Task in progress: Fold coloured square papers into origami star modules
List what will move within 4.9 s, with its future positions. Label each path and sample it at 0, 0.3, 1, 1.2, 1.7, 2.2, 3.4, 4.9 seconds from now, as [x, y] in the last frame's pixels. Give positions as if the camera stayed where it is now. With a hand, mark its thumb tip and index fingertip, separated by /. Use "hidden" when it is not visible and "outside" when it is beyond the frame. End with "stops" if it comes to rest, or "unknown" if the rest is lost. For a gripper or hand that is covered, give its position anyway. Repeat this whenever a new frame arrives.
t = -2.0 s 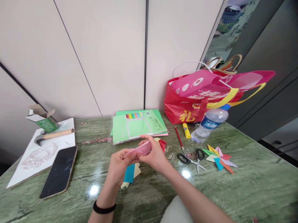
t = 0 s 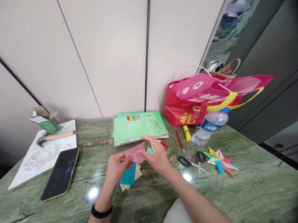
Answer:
pink origami paper: [136, 154] [140, 159] [139, 162] [141, 165] [137, 159] [134, 161] [137, 165] [139, 166]
left hand: [136, 156]/[135, 156] [141, 161]/[141, 160] [137, 155]/[137, 150] [138, 157]/[137, 147] [135, 152]/[134, 158] [133, 150]/[133, 155] [137, 153]/[137, 157] [140, 159]/[138, 159]
right hand: [139, 150]/[141, 139] [139, 155]/[135, 153] [137, 156]/[136, 153] [139, 154]/[138, 155] [141, 150]/[141, 149] [137, 155]/[136, 154] [137, 156]/[142, 152] [138, 152]/[138, 154]

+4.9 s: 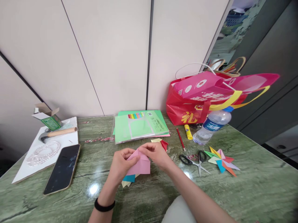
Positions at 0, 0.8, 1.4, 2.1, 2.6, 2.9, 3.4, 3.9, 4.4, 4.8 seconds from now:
right hand: [139, 149]/[138, 151] [140, 147]/[143, 153] [139, 152]/[137, 150] [138, 152]/[137, 150] [138, 153]/[136, 150] [138, 153]/[137, 150] [139, 149]/[139, 150] [140, 149]/[141, 153] [144, 153]/[139, 153] [142, 152]/[142, 155]

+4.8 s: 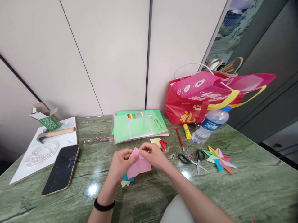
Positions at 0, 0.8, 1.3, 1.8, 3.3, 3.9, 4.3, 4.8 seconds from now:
pink origami paper: [139, 164] [137, 162] [136, 161] [136, 161] [135, 157] [137, 159] stops
left hand: [141, 156]/[139, 156] [138, 156]/[136, 153] [137, 154]/[136, 153] [137, 154]/[135, 152] [134, 147]/[134, 146] [134, 148]/[133, 147] [134, 149]/[133, 148] [134, 149]/[134, 149]
right hand: [141, 152]/[141, 155] [144, 154]/[141, 155] [144, 153]/[142, 156] [143, 153]/[140, 155] [143, 150]/[139, 150] [144, 149]/[139, 148] [141, 150]/[138, 148] [141, 150]/[140, 145]

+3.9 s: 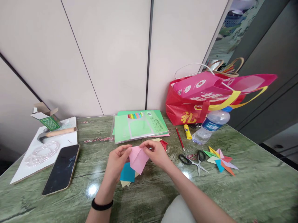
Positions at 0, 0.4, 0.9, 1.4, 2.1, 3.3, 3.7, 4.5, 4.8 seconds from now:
pink origami paper: [138, 159] [139, 159] [139, 157] [142, 148] [137, 142] [141, 139] stops
left hand: [134, 148]/[133, 147] [134, 149]/[133, 148] [135, 149]/[135, 149] [135, 150]/[135, 147] [132, 150]/[136, 149] [135, 151]/[137, 150] [137, 150]/[137, 147] [137, 149]/[136, 142] [140, 150]/[132, 135]
right hand: [145, 149]/[139, 148] [141, 150]/[139, 148] [142, 150]/[141, 145] [140, 150]/[139, 150] [140, 149]/[140, 148] [141, 149]/[145, 151] [141, 147]/[143, 149] [142, 146]/[147, 148] [143, 145]/[147, 145]

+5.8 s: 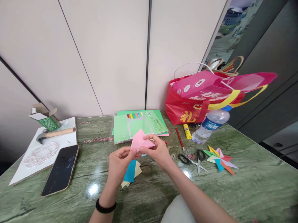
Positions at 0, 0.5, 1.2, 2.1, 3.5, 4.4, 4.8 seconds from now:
pink origami paper: [140, 141] [138, 140] [138, 142] [139, 145] [147, 158] [147, 156] [145, 159]
left hand: [138, 149]/[138, 149] [139, 150]/[137, 149] [141, 152]/[140, 151] [142, 153]/[139, 153] [143, 156]/[141, 155] [140, 153]/[139, 153] [138, 151]/[135, 156]
right hand: [140, 149]/[144, 140] [140, 149]/[145, 141] [140, 149]/[146, 141] [144, 151]/[142, 143] [145, 150]/[141, 145] [144, 148]/[143, 148] [143, 151]/[141, 151]

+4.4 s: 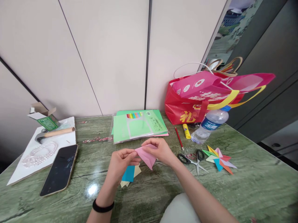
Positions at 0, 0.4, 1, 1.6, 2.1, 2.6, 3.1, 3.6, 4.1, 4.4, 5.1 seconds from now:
right hand: [144, 148]/[142, 148] [142, 151]/[140, 151] [143, 149]/[140, 151] [139, 151]/[141, 149] [139, 153]/[138, 152] [139, 153]/[140, 152] [141, 155]/[139, 152] [142, 155]/[140, 151] [142, 156]/[139, 152] [141, 153]/[139, 152] [142, 154]/[139, 152]

